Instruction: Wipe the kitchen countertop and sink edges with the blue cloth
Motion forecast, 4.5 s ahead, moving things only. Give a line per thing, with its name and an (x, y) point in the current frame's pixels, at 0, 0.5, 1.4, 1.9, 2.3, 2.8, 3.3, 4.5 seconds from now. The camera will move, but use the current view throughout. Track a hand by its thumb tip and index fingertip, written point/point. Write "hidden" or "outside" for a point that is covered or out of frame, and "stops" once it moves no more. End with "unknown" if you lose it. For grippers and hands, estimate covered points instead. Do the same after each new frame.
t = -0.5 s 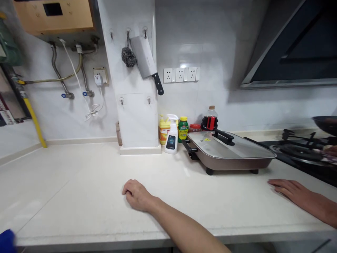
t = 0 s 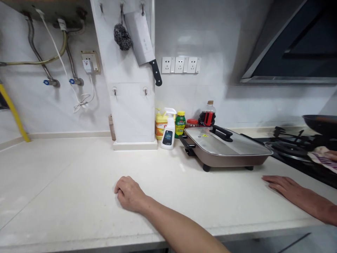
blue cloth: hidden hidden (126, 200) (125, 192) (125, 173) (126, 183) (125, 185) (125, 181)
right hand: (120, 194)/(117, 196) (120, 196)/(115, 196) (146, 168)/(141, 171) (143, 171)/(138, 174) (143, 169)/(138, 173) (144, 166)/(139, 163) (133, 170)/(132, 168) (133, 171)/(131, 169)

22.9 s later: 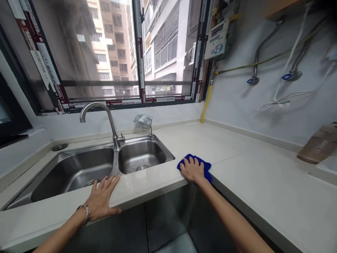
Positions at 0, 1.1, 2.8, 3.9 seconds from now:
blue cloth: (195, 169) (150, 178) (201, 153) hidden
left hand: (119, 210)/(119, 177) (162, 177)/(155, 167) (205, 158)/(209, 158) unknown
right hand: (182, 165)/(184, 160) (238, 207)/(221, 190) (239, 195)/(230, 190) outside/(328, 226)

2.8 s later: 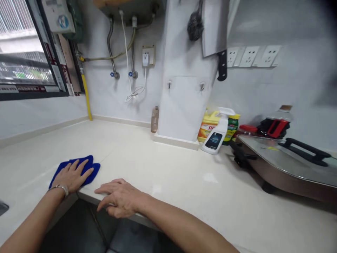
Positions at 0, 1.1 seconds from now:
right hand: (107, 211)/(99, 212) (163, 186)/(155, 187)

